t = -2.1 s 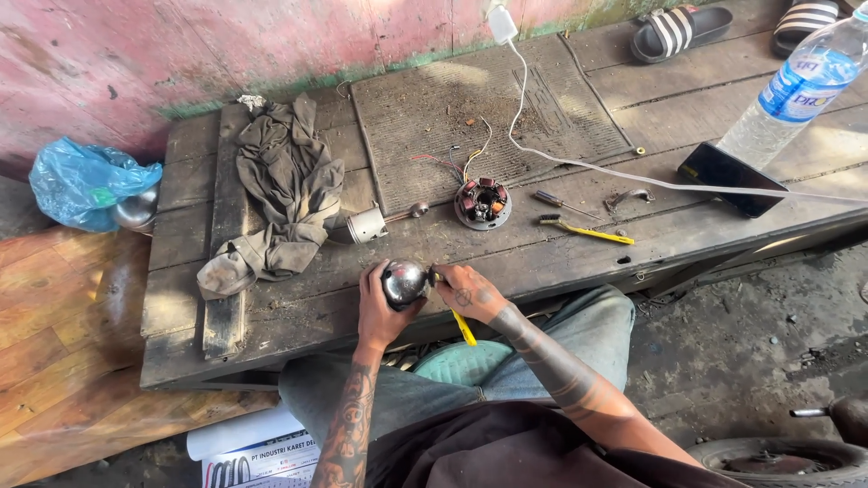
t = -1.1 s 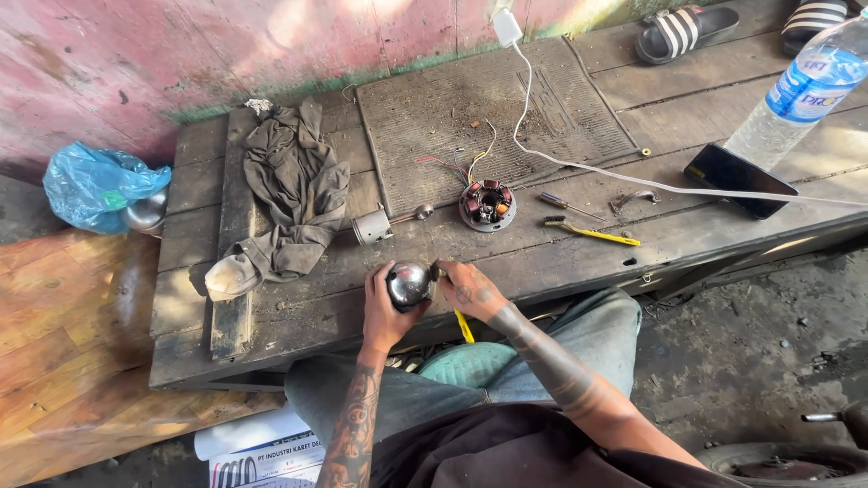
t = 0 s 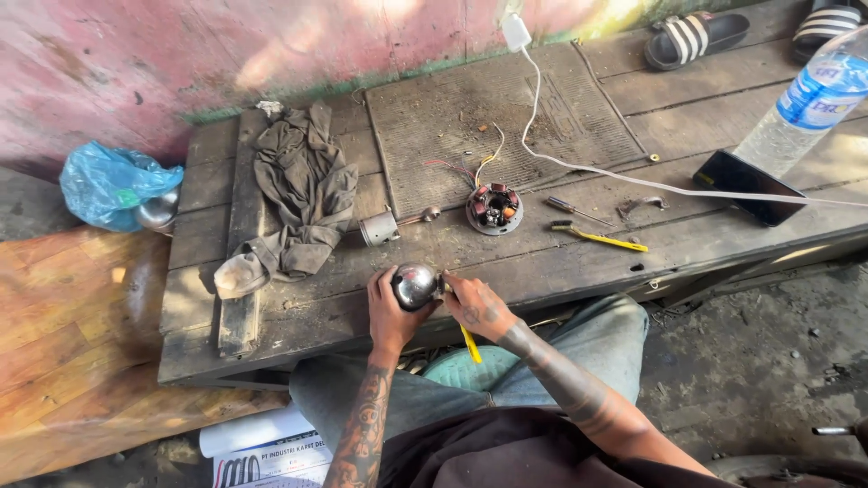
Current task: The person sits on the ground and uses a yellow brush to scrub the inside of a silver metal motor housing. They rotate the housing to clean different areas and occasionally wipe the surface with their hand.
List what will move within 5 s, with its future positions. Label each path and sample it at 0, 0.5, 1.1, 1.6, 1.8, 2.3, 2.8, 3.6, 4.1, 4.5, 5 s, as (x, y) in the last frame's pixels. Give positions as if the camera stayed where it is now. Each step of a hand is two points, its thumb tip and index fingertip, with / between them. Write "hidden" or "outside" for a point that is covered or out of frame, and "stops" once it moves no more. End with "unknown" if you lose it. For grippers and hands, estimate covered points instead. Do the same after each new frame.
yellow-handled wire brush: (462, 325) (461, 319) (464, 316) (461, 316) (461, 318) (462, 308) (462, 314) (459, 257) (459, 269) stops
right hand: (447, 293)/(445, 277) (447, 291)/(444, 275) (450, 290)/(445, 273) (443, 286)/(436, 266) (441, 288)/(437, 269) (442, 283)/(438, 263) (444, 286)/(439, 267) (456, 257)/(449, 244) (436, 276)/(435, 268) stops

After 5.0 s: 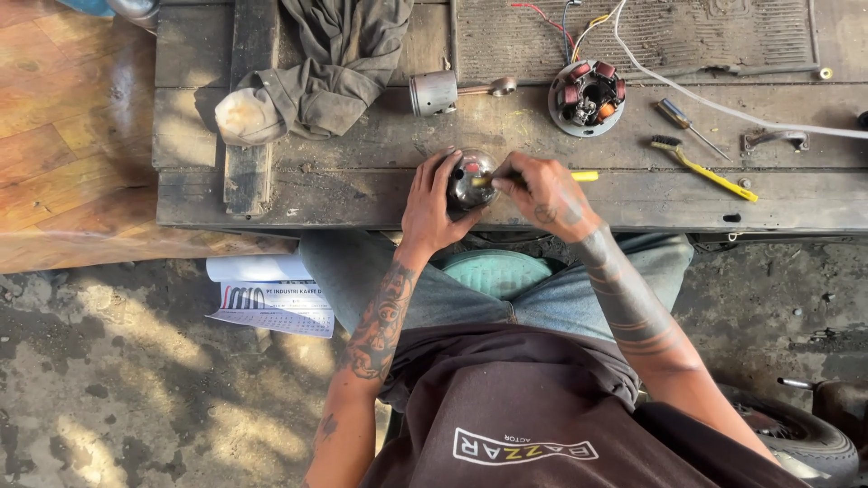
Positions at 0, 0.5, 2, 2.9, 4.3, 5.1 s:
yellow-handled wire brush: (536, 179) (537, 178) (539, 172) (542, 172) (552, 171) (552, 177)
right hand: (499, 180)/(503, 173) (503, 176)/(506, 167) (499, 173)/(507, 168) (505, 173)/(510, 168) (514, 173)/(520, 167) (518, 175)/(524, 171)

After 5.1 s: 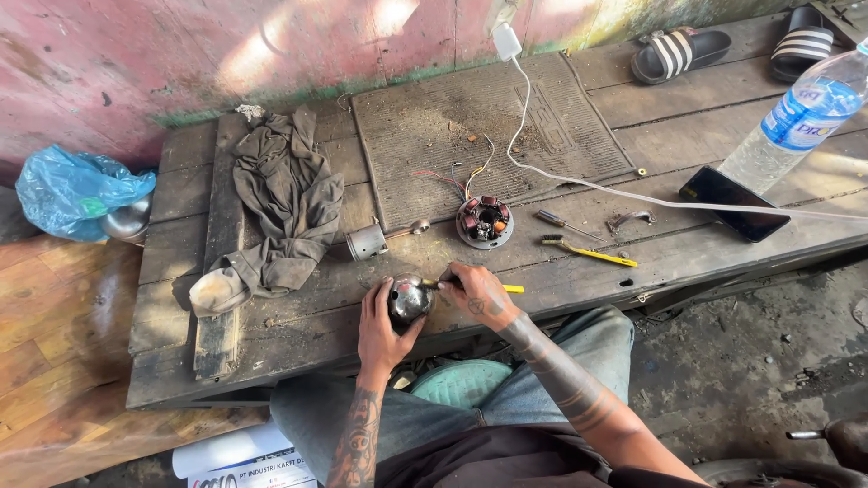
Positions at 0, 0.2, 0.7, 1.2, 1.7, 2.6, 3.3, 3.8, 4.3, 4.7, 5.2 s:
yellow-handled wire brush: (469, 286) (471, 288) (469, 296) (465, 292) (467, 286) (456, 290) (460, 285) (451, 260) (442, 254) stops
right hand: (442, 290)/(447, 286) (444, 290)/(449, 285) (445, 293)/(446, 289) (434, 292)/(435, 286) (436, 284)/(435, 284) (430, 296)/(431, 292) (435, 301)/(437, 293) (431, 289)/(433, 286) (420, 285)/(418, 285) (430, 288)/(428, 285) (426, 293)/(422, 290)

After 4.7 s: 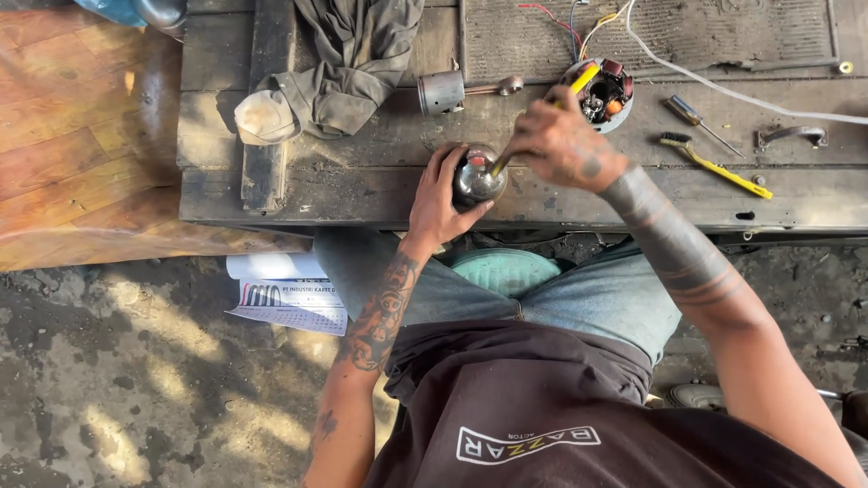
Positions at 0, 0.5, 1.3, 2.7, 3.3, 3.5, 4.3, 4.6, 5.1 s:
yellow-handled wire brush: (542, 122) (535, 128) (546, 113) (521, 188) (527, 180) (522, 182) (510, 172) (509, 160) (500, 147)
right hand: (508, 166)/(507, 162) (502, 171)/(499, 167) (514, 149)/(514, 143) (525, 195)/(521, 167) (525, 199)/(520, 161) (527, 203)/(519, 164) (518, 196)/(511, 159) (518, 188)/(511, 153) (503, 160)/(499, 126)

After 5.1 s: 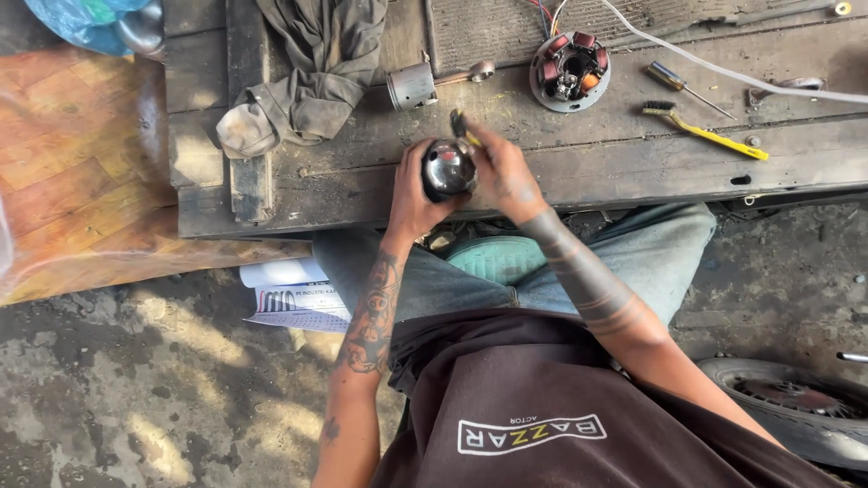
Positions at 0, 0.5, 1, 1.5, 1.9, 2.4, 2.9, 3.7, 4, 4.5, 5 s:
silver dome-shaped metal housing: (449, 169) (434, 183) (460, 228) (452, 250) (461, 245) (457, 243) (462, 254) (467, 250) (457, 251) (465, 256) (467, 257)
yellow-handled wire brush: (471, 137) (550, 174) (548, 201) (538, 220) (539, 199) (545, 200) (553, 206) (549, 209) (579, 180) (572, 192) (567, 196)
left hand: (472, 200)/(438, 140) (416, 204)/(404, 155) (425, 253)/(438, 181) (418, 279)/(440, 193) (422, 271)/(440, 200) (418, 263)/(431, 214) (424, 282)/(443, 199) (438, 281)/(443, 202) (427, 280)/(436, 201) (431, 287)/(444, 204) (432, 289)/(445, 203)
right hand: (476, 150)/(467, 116) (548, 180)/(540, 168) (525, 218)/(520, 214) (517, 244)/(513, 241) (521, 241)/(517, 239) (524, 224)/(518, 221) (534, 226)/(524, 223) (531, 248)/(522, 247) (551, 206)/(544, 203) (552, 216)/(543, 212) (546, 220)/(538, 216)

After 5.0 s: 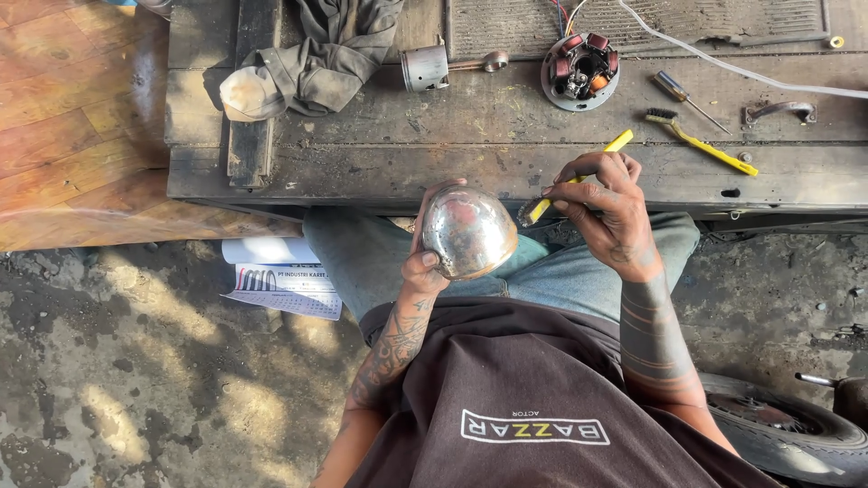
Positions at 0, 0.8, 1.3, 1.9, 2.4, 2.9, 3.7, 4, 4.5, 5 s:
silver dome-shaped metal housing: (469, 233) (473, 239) (473, 240) (474, 239) (478, 242) (481, 239) (486, 224) (480, 214) (475, 216) (470, 220)
yellow-handled wire brush: (576, 178) (574, 182) (574, 183) (571, 189) (570, 193) (578, 196) (575, 177) (559, 166) (553, 166) (548, 173)
left hand: (432, 261)/(452, 178) (436, 273)/(461, 182) (436, 273)/(462, 181) (437, 275)/(463, 184) (440, 277)/(468, 184) (449, 273)/(461, 182) (472, 246)/(467, 178) (467, 231)/(466, 176) (460, 234)/(465, 179) (459, 234)/(462, 179)
right hand: (553, 199)/(546, 195) (555, 204)/(545, 199) (552, 208)/(544, 204) (552, 215)/(543, 211) (552, 221)/(544, 217) (556, 228)/(548, 224) (551, 215)/(540, 211) (533, 205)/(520, 199) stops

